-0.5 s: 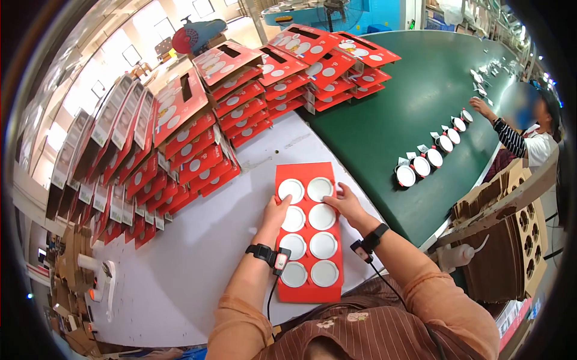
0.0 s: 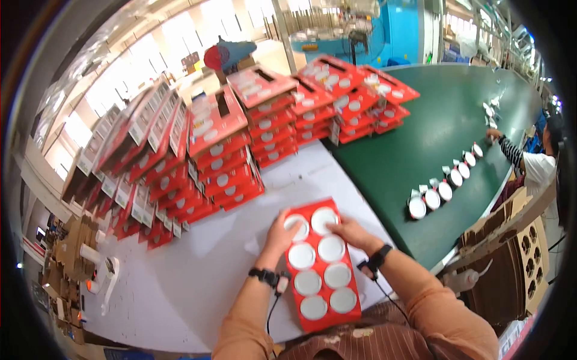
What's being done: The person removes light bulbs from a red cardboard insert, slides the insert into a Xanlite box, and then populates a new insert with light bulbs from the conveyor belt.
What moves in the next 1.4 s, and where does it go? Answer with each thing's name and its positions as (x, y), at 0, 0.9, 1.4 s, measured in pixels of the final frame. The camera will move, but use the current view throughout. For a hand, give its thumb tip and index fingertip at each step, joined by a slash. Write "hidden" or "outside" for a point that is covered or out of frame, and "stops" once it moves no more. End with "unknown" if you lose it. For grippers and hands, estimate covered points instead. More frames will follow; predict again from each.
left hand: (300, 224)/(287, 208) (301, 238)/(296, 234) (293, 240)/(291, 234)
right hand: (327, 226)/(325, 220) (356, 157)/(356, 151) (350, 99)/(350, 97)

